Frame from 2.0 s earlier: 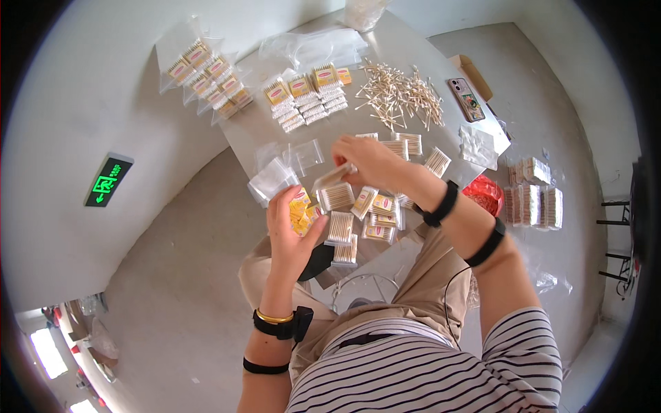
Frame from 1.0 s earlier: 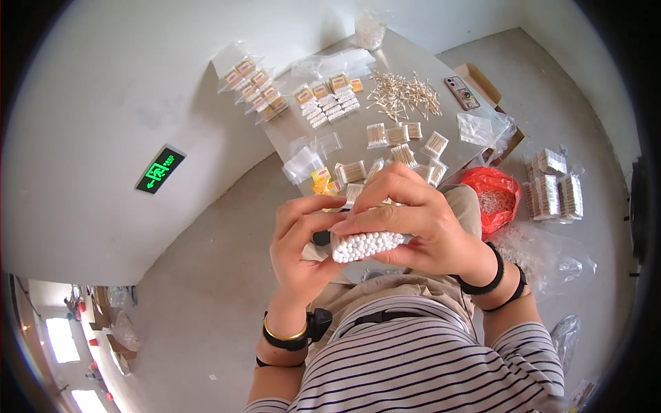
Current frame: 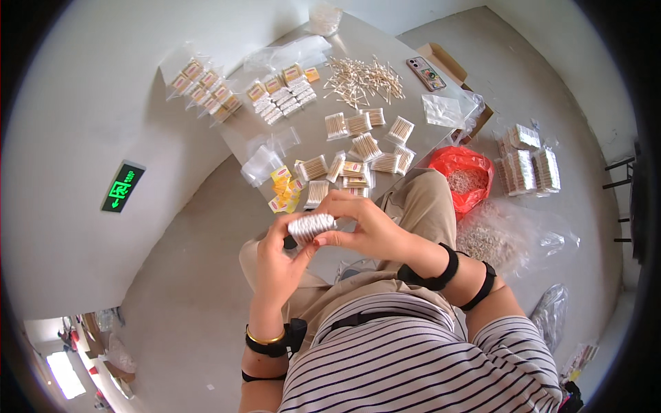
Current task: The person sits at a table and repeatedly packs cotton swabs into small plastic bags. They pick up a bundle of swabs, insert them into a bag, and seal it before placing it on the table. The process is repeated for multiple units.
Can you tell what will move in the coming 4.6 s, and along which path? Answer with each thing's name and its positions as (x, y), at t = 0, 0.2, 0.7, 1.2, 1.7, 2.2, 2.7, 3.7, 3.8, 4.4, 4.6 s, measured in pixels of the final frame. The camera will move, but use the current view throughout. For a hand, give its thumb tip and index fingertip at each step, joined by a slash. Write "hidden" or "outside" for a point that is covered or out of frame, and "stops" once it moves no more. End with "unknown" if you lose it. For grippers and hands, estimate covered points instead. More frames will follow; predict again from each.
small clear bag of cotton swabs: (311, 227) (297, 190) (315, 132) (312, 135) stops
small clear bag of cotton swabs with yellow label: (336, 126) (336, 126) (336, 126) (346, 122) (371, 174) (380, 242) (359, 259) (293, 280) (296, 281) (305, 305) (304, 304)
left hand: (320, 239)/(302, 216) (301, 199)/(283, 183) (328, 135)/(312, 125) (349, 127)/(335, 118) (373, 188)/(356, 165) (376, 240)/(361, 225) (363, 269)/(343, 250) (304, 286)/(268, 288) (306, 287)/(272, 291) (315, 309)/(246, 320) (312, 308)/(240, 315)
right hand: (318, 243)/(309, 219) (344, 185)/(346, 172) (373, 165)/(370, 162) (378, 158)/(377, 151) (388, 189)/(385, 156) (400, 249)/(397, 226) (378, 267)/(371, 236) (323, 288)/(301, 261) (324, 288)/(303, 264) (337, 304)/(312, 283) (336, 303)/(311, 283)

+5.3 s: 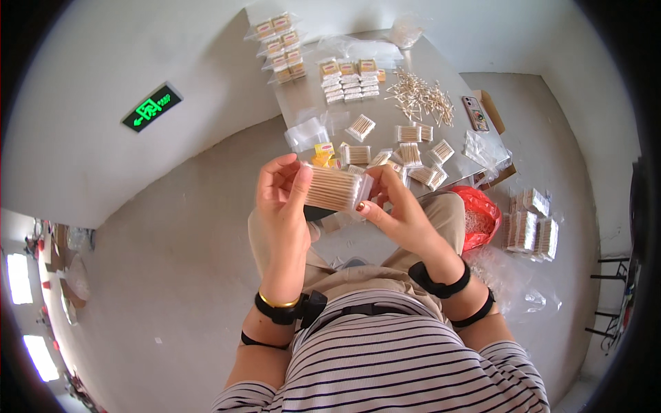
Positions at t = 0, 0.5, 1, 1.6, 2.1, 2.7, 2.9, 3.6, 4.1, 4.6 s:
small clear bag of cotton swabs with yellow label: (335, 189) (315, 202) (303, 206) (305, 211) (302, 212) (294, 214) (293, 220) (294, 225) (294, 221) (294, 229)
left hand: (309, 171)/(298, 159) (295, 191)/(310, 191) (278, 198)/(299, 200) (286, 202)/(303, 202) (296, 208)/(300, 203) (287, 217)/(288, 209) (296, 227)/(289, 212) (313, 235)/(285, 212) (307, 231)/(283, 205) (309, 241)/(283, 211)
right hand: (358, 200)/(363, 182) (328, 178)/(335, 189) (313, 179)/(321, 190) (324, 190)/(332, 191) (320, 195)/(314, 189) (326, 203)/(323, 192) (335, 207)/(327, 195) (328, 213)/(338, 206) (329, 208)/(337, 199) (327, 220)/(335, 214)

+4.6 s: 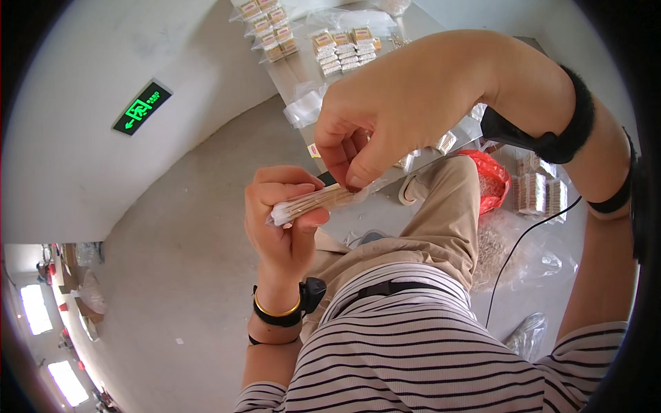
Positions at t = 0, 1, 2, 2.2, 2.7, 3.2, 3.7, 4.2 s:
small clear bag of cotton swabs with yellow label: (315, 203) (321, 170) (331, 172) (335, 177) (342, 175) (347, 180) (346, 184) (341, 166)
left hand: (334, 215)/(299, 185) (323, 175)/(299, 161) (305, 177)/(299, 168) (302, 172)/(301, 167) (310, 167)/(306, 167) (324, 173)/(312, 166) (336, 174)/(319, 162) (332, 167)/(306, 161)
right hand: (356, 186)/(360, 181) (321, 141)/(323, 132) (312, 133)/(322, 130) (314, 136)/(324, 132) (316, 137)/(324, 138) (316, 137)/(325, 142) (318, 146)/(330, 147) (323, 130)/(331, 131)

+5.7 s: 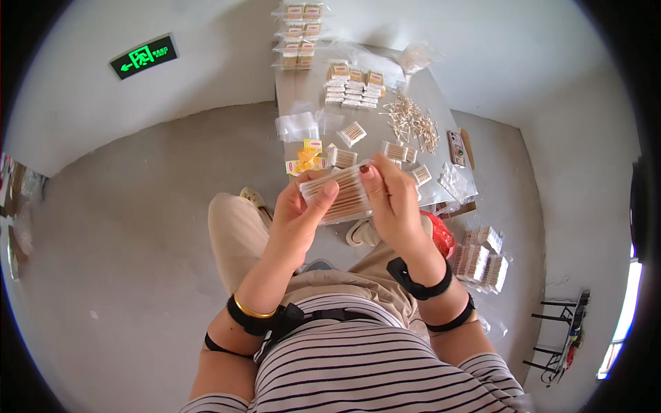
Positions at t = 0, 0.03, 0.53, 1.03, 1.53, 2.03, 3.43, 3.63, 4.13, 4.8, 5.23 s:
small clear bag of cotton swabs with yellow label: (337, 195) (332, 195) (303, 197) (293, 194) (299, 202) (310, 192) (366, 208) (383, 225) (409, 246) (403, 242) (396, 238)
left hand: (327, 183)/(333, 178) (324, 180)/(331, 177) (281, 169)/(302, 185) (277, 162)/(293, 181) (280, 177)/(305, 189) (261, 204)/(279, 211) (360, 227)/(369, 203) (376, 242)/(396, 222) (401, 259)/(432, 248) (394, 250)/(417, 236) (382, 240)/(407, 228)
right hand: (362, 167)/(370, 180) (356, 169)/(365, 181) (320, 185)/(325, 185) (304, 192)/(313, 188) (304, 185)/(314, 192) (312, 180)/(319, 186) (372, 197)/(363, 187) (380, 209)/(373, 198) (394, 229)/(387, 212) (377, 236)/(373, 219) (377, 237)/(370, 217)

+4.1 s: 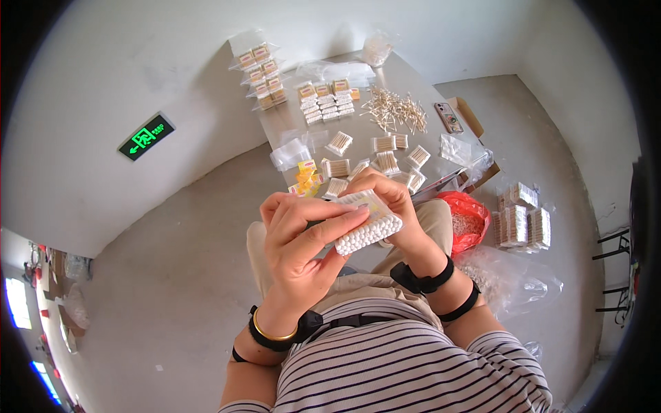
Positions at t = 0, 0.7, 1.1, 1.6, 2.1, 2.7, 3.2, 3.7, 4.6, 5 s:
small clear bag of cotton swabs with yellow label: (365, 221) (362, 219) (357, 218) (347, 237) (342, 233) (320, 192) (336, 191) (343, 164) (353, 175) (351, 174)
left hand: (356, 235)/(364, 213) (352, 229)/(357, 208) (346, 224)/(353, 205) (366, 227)/(363, 206) (364, 227)/(360, 205) (321, 182)/(313, 161) (324, 173)/(343, 173) (333, 166)/(327, 158) (326, 155)/(330, 157) (336, 165)/(332, 161)
right hand: (354, 211)/(345, 199) (341, 222)/(333, 208) (339, 222)/(334, 208) (332, 224)/(328, 212) (334, 231)/(329, 218) (341, 221)/(334, 212) (346, 189)/(335, 175) (349, 158)/(346, 153) (357, 153)/(347, 144) (355, 177)/(355, 135)

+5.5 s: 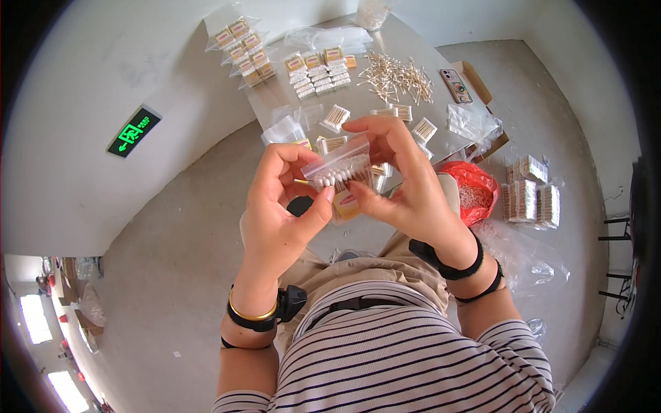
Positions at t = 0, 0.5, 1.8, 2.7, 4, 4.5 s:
small clear bag of cotton swabs with yellow label: (343, 180) (334, 177) (344, 176) (350, 174) (343, 163) (340, 157)
left hand: (332, 192)/(314, 160) (335, 186)/(303, 155) (333, 175)/(299, 141) (333, 175)/(312, 140) (320, 163)/(303, 125) (335, 190)/(321, 151)
right hand: (353, 188)/(352, 128) (352, 182)/(344, 160) (358, 159)/(346, 149) (357, 159)/(345, 149) (352, 142)/(336, 129) (357, 132)/(343, 106)

